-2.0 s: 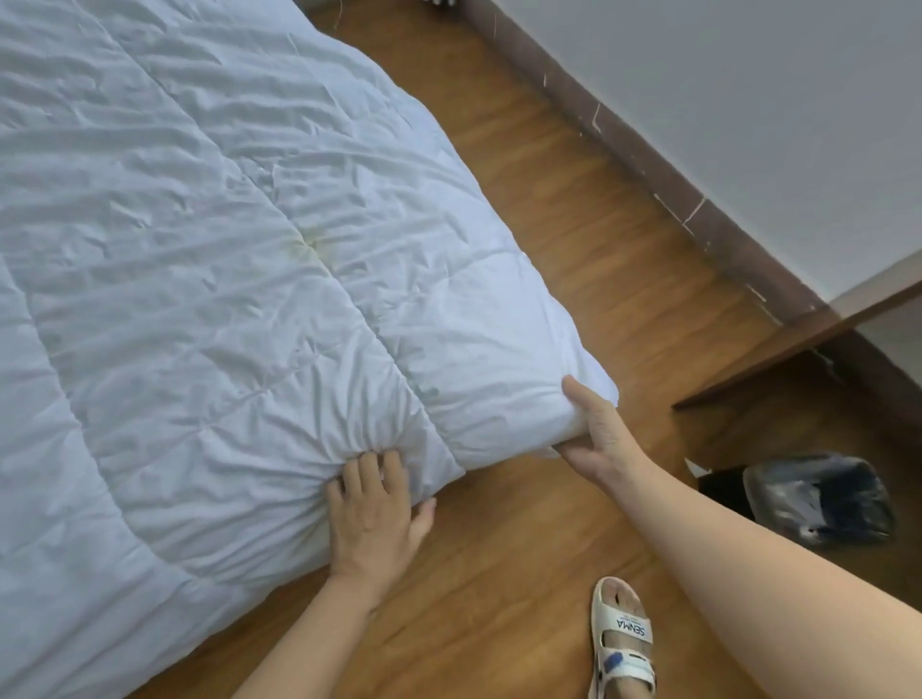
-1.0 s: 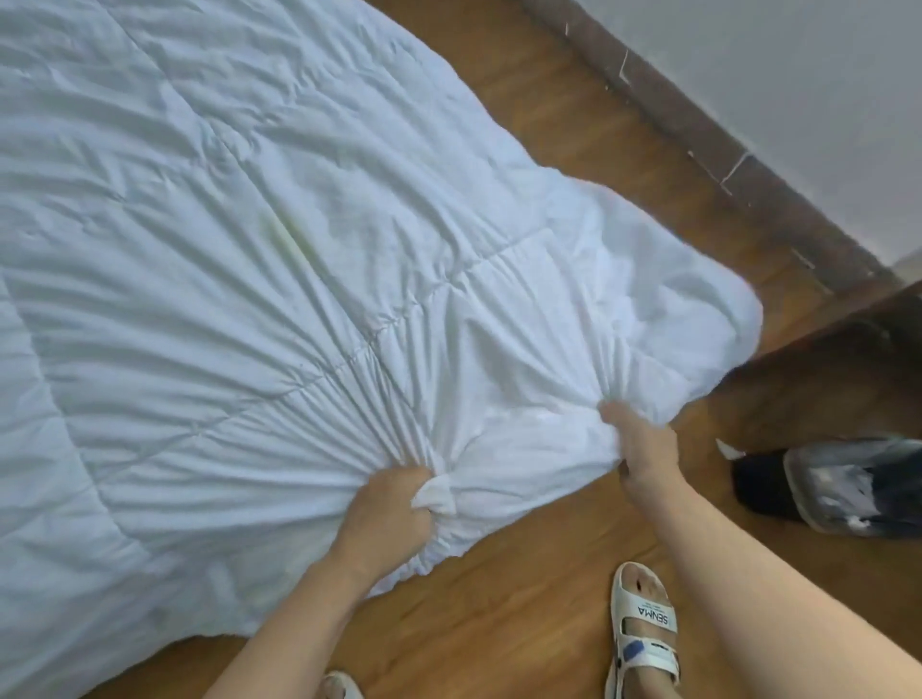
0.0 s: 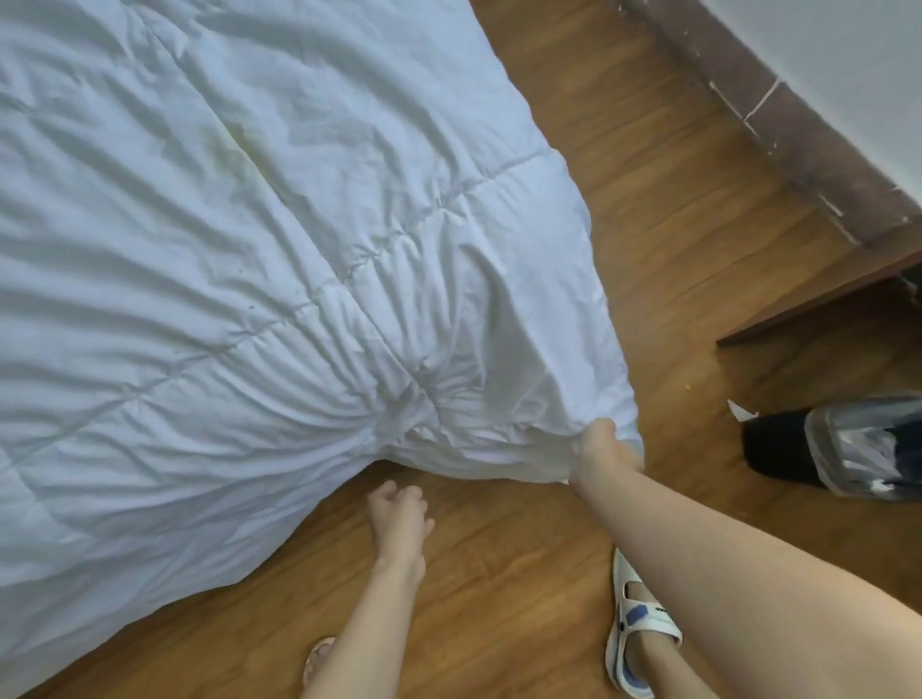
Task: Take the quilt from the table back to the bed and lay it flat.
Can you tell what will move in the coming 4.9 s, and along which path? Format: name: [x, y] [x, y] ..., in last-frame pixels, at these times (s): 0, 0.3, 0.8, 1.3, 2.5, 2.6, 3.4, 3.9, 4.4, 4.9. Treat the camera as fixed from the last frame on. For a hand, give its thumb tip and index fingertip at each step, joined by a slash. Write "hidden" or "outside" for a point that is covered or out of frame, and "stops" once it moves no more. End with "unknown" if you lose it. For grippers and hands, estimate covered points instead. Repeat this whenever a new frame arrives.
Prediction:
white quilt: [259, 259] outside outside outside outside outside outside outside hidden hidden
left hand: [414, 493]/[394, 482] [403, 415]/[400, 389] outside outside outside outside outside outside unknown
right hand: [603, 425]/[611, 454] [653, 399]/[641, 397] outside outside outside outside outside outside unknown

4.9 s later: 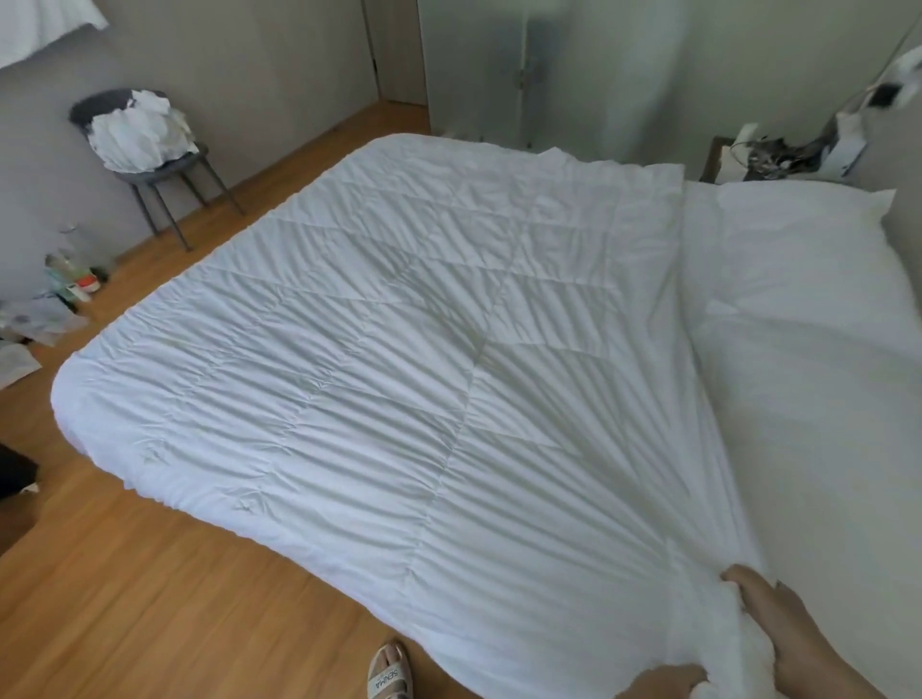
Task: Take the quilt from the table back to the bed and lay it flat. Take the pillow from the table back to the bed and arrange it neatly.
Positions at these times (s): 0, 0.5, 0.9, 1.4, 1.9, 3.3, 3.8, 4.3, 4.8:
white quilt: hidden hidden hidden [493, 358] [509, 386] [312, 338] [425, 244] stops

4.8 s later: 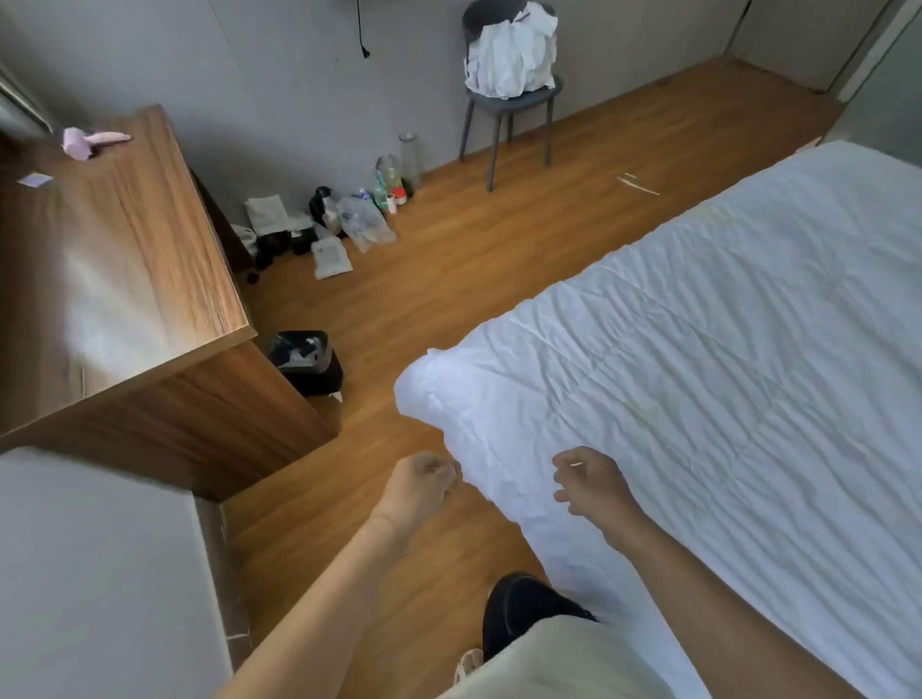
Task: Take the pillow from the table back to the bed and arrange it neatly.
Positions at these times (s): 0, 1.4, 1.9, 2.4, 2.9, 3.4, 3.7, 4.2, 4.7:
white quilt: [735, 389] [735, 389] [735, 389] [735, 389] [735, 389] [735, 389] [735, 389] [735, 389] outside
left hand: [448, 469]/[461, 473] [540, 69]/[543, 75] [654, 43]/[655, 50] [781, 17]/[784, 21] outside outside outside outside [919, 191]/[896, 199]
right hand: [564, 465]/[554, 460] [567, 97]/[562, 100] [677, 64]/[671, 70] [812, 36]/[805, 37] [912, 46]/[908, 48] outside outside outside [858, 164]/[843, 164]

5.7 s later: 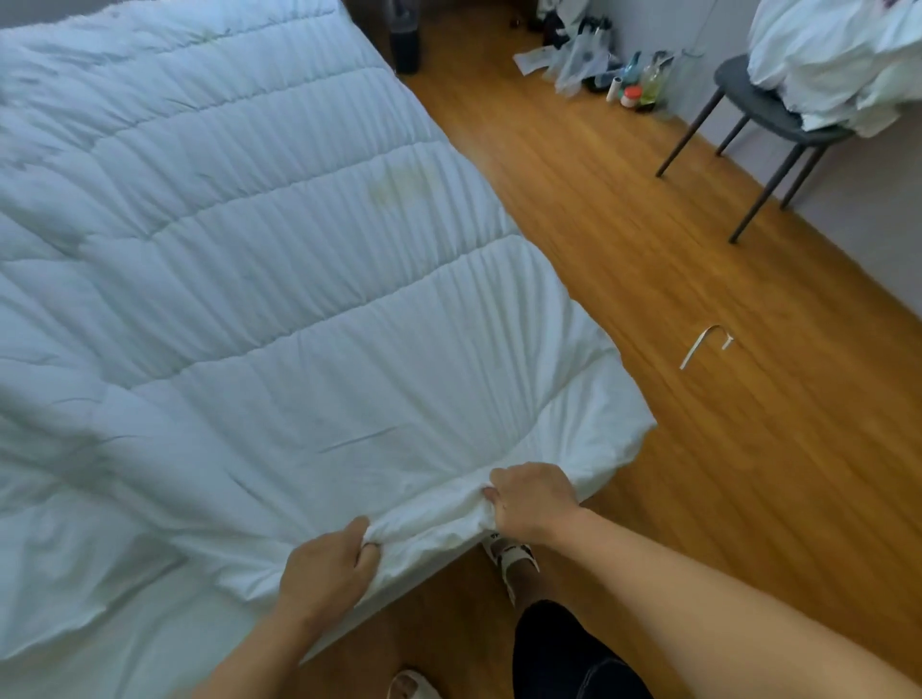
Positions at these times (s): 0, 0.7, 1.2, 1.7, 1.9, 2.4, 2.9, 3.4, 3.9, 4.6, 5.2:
white quilt: [274, 303] [155, 263] outside outside outside outside outside outside outside outside outside
left hand: [369, 539]/[362, 541] [30, 627]/[45, 632] outside outside outside outside outside unknown
right hand: [487, 489]/[500, 489] [145, 512]/[147, 492] [54, 645]/[74, 583] outside outside outside outside unknown

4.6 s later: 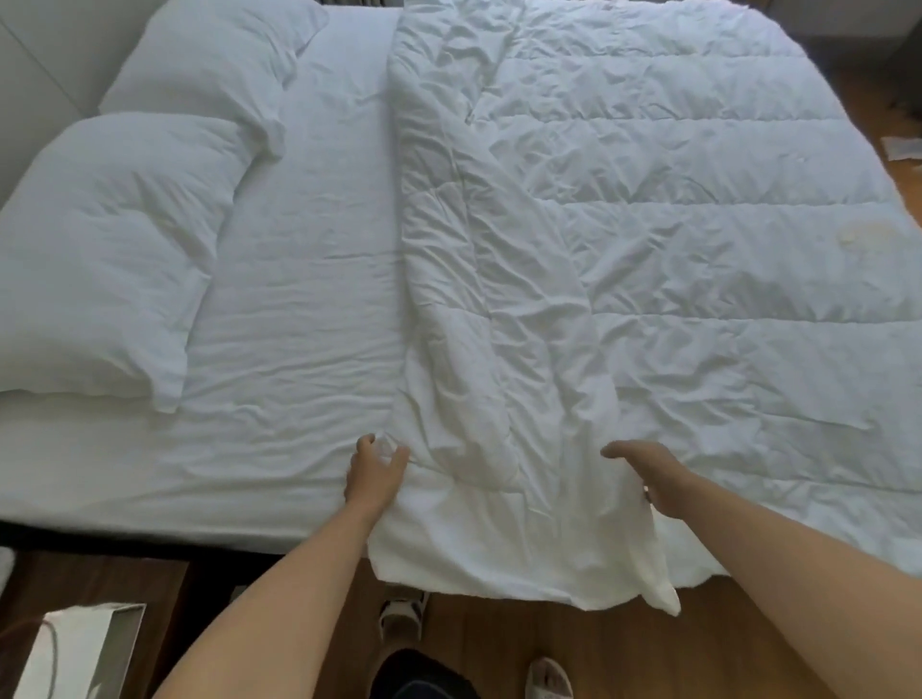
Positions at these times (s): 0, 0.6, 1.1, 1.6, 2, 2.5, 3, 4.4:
white quilt: [648, 288] [599, 267] [582, 188] [588, 193] [604, 198] [629, 207] [667, 300] [826, 266]
left hand: [407, 445]/[372, 440] [388, 433]/[374, 436] [436, 351]/[407, 329] [413, 346]/[403, 319] [417, 346]/[400, 331] [399, 338]/[384, 351] [541, 428]/[528, 389] [653, 395]/[642, 403]
right hand: [597, 458]/[608, 463] [576, 429]/[594, 443] [541, 213]/[514, 241] [606, 141]/[608, 142] [595, 253]/[606, 252] [583, 253]/[594, 256] [606, 431]/[605, 434] [784, 425]/[798, 440]

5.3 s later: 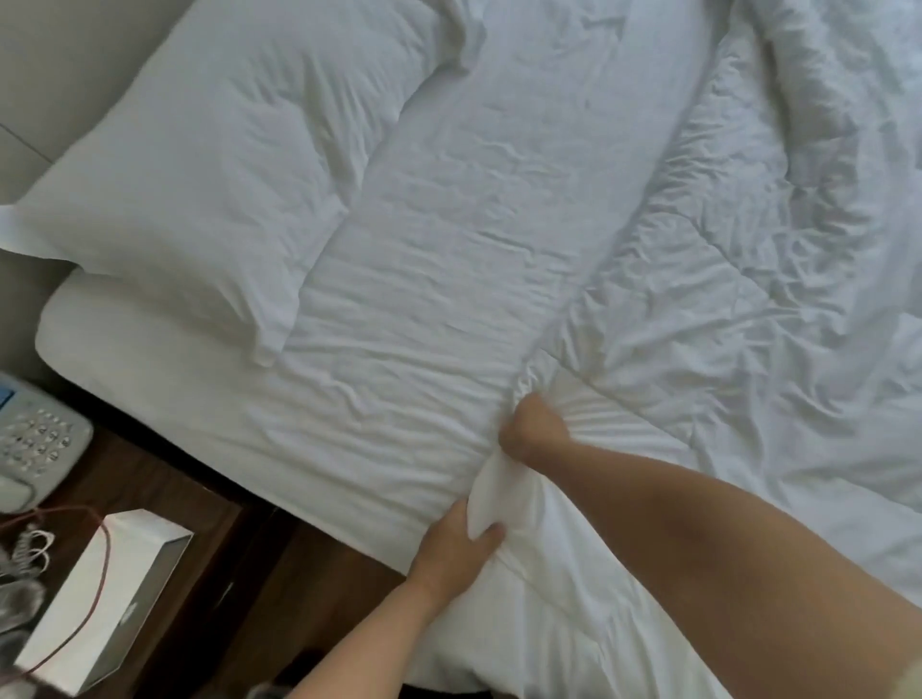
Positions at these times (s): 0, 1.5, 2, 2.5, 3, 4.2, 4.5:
white quilt: [749, 331] [855, 426] [856, 395] stops
left hand: [506, 523]/[492, 503] outside/[752, 664] outside outside outside outside outside
right hand: [508, 423]/[525, 411] [832, 638]/[844, 624] outside outside outside outside outside

